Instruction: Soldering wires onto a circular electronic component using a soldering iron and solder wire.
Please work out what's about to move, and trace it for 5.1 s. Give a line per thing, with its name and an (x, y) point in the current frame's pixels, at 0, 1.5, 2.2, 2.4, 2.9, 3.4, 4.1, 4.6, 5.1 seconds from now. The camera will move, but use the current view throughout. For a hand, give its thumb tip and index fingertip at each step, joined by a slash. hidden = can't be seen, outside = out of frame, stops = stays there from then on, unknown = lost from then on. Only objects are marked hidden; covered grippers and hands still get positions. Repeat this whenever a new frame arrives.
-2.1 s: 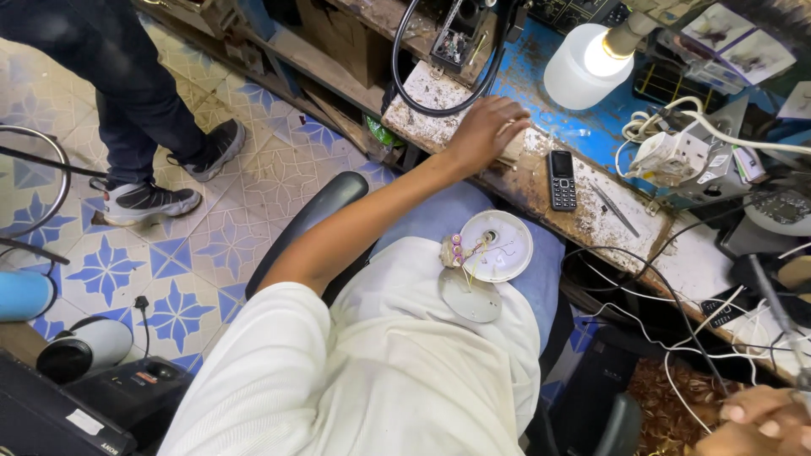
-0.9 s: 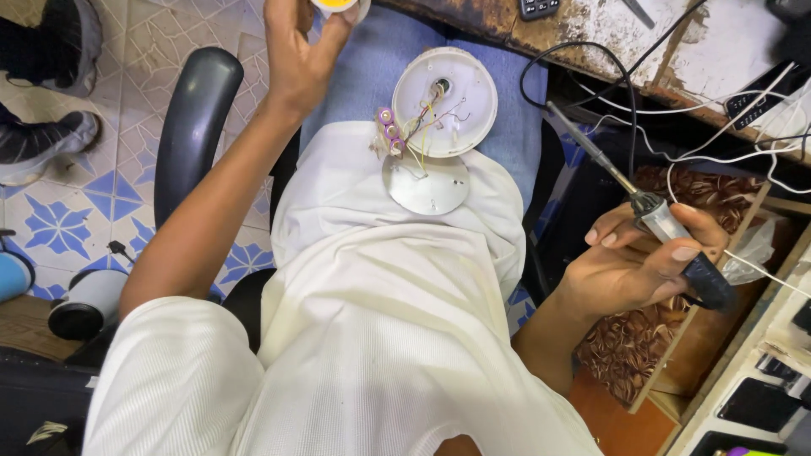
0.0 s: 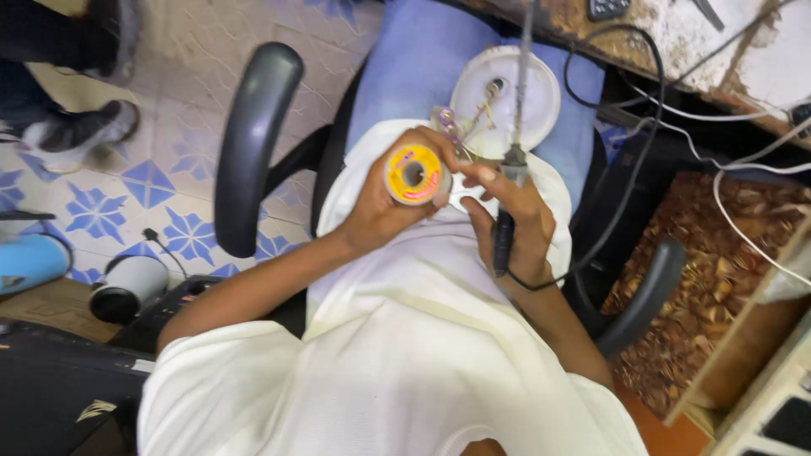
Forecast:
soldering iron with black and grey handle: (514, 167) (617, 190) (511, 208) (488, 216) (479, 205) (469, 211) (464, 212) (467, 216) (492, 212)
solder wire spool with yellow label: (414, 175) (402, 71) (398, 87) (395, 88) (398, 83) stops
small wired circuit board with purple capacitors: (446, 123) (446, 123) (445, 131) (442, 133) (442, 129) (443, 130) (441, 130) (436, 128) (433, 135)
left hand: (448, 197)/(442, 167) (437, 94)/(413, 89) (419, 112)/(430, 105) (413, 113)/(427, 108) (417, 110)/(428, 105) (422, 113)/(429, 104) (418, 112)/(426, 100) (414, 104)/(416, 101) (414, 109)/(396, 111)
right hand: (468, 195)/(485, 170) (592, 228)/(636, 179) (503, 222)/(525, 214) (477, 226)/(497, 217) (467, 213)/(484, 204) (457, 218)/(461, 207) (454, 220)/(459, 211) (459, 223)/(471, 211) (489, 224)/(510, 210)

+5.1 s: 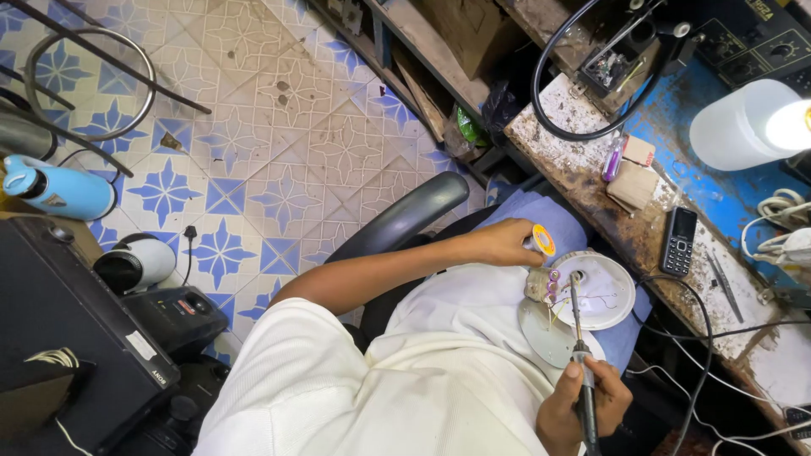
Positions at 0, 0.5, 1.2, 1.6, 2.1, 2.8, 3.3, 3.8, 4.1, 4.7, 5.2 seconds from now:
soldering iron with black and grey handle: (583, 360) (588, 365) (594, 363) (594, 362) (594, 364) (594, 364) (585, 362) (575, 348) (570, 342) stops
left hand: (541, 262)/(528, 257) (540, 262)/(529, 256) (541, 262)/(528, 256) (540, 263)/(529, 257) (540, 264)/(531, 259) (543, 263)/(539, 256) (543, 261)/(548, 261) (538, 261)/(541, 259) stops
right hand: (580, 367)/(595, 366) (585, 375)/(601, 371) (593, 375)/(607, 370) (593, 373)/(608, 371) (594, 377)/(609, 374) (591, 373)/(608, 369) (574, 368)/(587, 367) (566, 354)/(578, 353) (560, 347)/(573, 346) (557, 347)/(569, 345) (555, 345)/(565, 342)

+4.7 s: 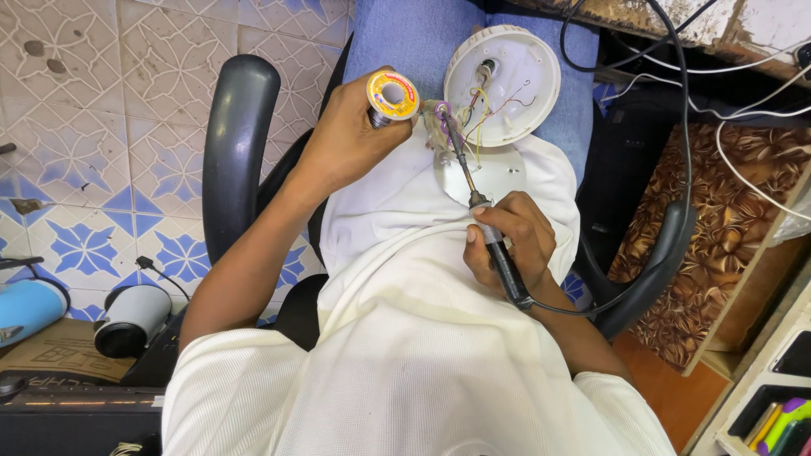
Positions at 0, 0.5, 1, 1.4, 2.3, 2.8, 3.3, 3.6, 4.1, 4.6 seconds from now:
soldering iron with black and grey handle: (482, 210) (478, 212) (478, 212) (476, 212) (483, 232) (476, 225) stops
solder wire spool with yellow label: (392, 98) (395, 102) (397, 103) (399, 103) (405, 112) (410, 116) stops
left hand: (403, 121)/(401, 117) (404, 126)/(398, 120) (405, 126)/(404, 120) (406, 128)/(403, 121) (416, 138)/(416, 128) (417, 142)/(410, 139) (416, 144)/(414, 135) (416, 144)/(411, 138) (417, 143)/(417, 133) (417, 142)/(417, 133)
right hand: (472, 226)/(484, 213) (468, 226)/(478, 214) (468, 226)/(478, 214) (468, 225)/(478, 214) (471, 248)/(481, 239) (466, 237)/(475, 229) (460, 238)/(464, 232) (465, 238)/(470, 230) stops

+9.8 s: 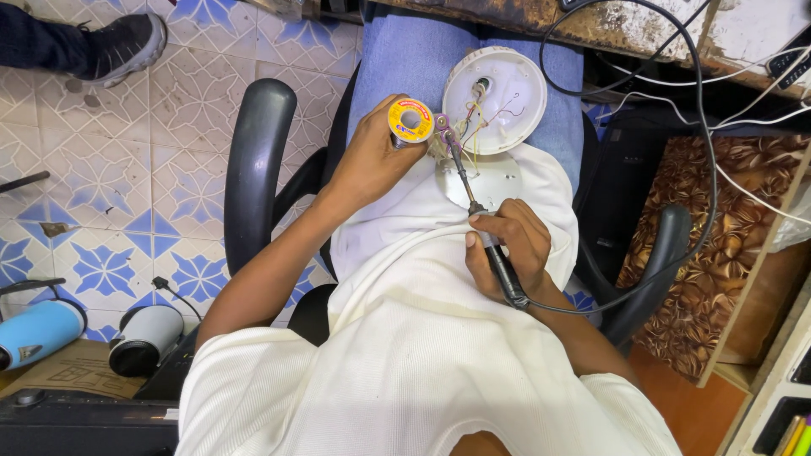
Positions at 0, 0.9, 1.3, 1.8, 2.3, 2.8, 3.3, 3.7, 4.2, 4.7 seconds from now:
soldering iron with black and grey handle: (480, 219) (482, 220) (490, 224) (596, 203) (578, 168) (505, 148) (513, 163) (514, 161) (529, 165) (535, 166)
solder wire spool with yellow label: (409, 122) (409, 121) (408, 118) (417, 125) (404, 122) (392, 113) (407, 123) (429, 153) (442, 159) (422, 157)
small wired circuit board with purple capacitors: (444, 137) (443, 138) (442, 138) (448, 141) (447, 134) (443, 130) (448, 139) (459, 161) (458, 166) (456, 171)
left hand: (418, 143)/(421, 130) (418, 144)/(421, 130) (423, 140)/(421, 131) (424, 151)/(435, 136) (442, 140)/(431, 134) (430, 126)/(417, 130) (443, 149)/(435, 137) (459, 177)/(459, 159) (458, 191)/(461, 163) (459, 188)/(455, 174)
right hand: (471, 237)/(469, 221) (474, 237)/(472, 221) (486, 243)/(492, 228) (622, 203)/(617, 200) (557, 197)/(563, 173) (478, 169)/(482, 150) (483, 180)/(484, 159) (470, 181)/(482, 159) (483, 183)/(500, 165) (486, 184)/(506, 166)

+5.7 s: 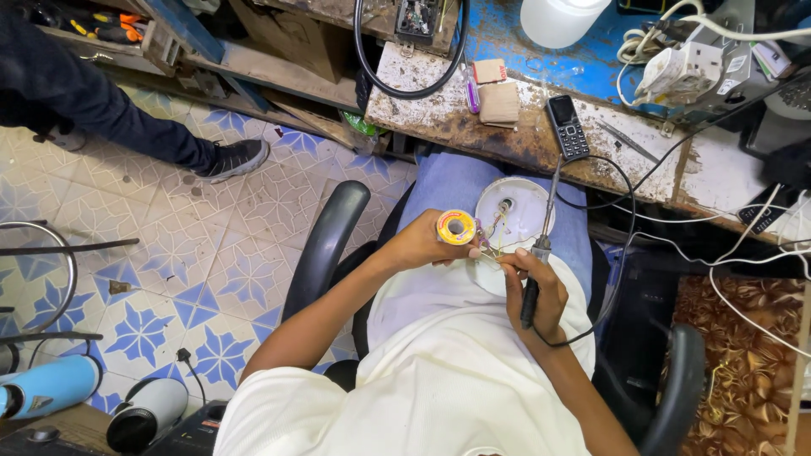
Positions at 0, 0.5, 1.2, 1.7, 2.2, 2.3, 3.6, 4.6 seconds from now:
solder wire spool with yellow label: (455, 228) (455, 228) (454, 227) (453, 225) (452, 221) (452, 221) (439, 209) (439, 209)
left hand: (481, 254)/(479, 248) (480, 254)/(479, 249) (478, 253)/(477, 247) (478, 250)/(478, 245) (478, 247)/(477, 241) (478, 247)/(478, 241) (469, 228)/(461, 230) (467, 229)/(466, 226)
right hand: (506, 265)/(518, 248) (506, 267)/(521, 250) (506, 264)/(521, 248) (512, 263)/(525, 248) (518, 266)/(529, 249) (518, 266)/(529, 249) (518, 284)/(536, 260) (516, 282)/(533, 256)

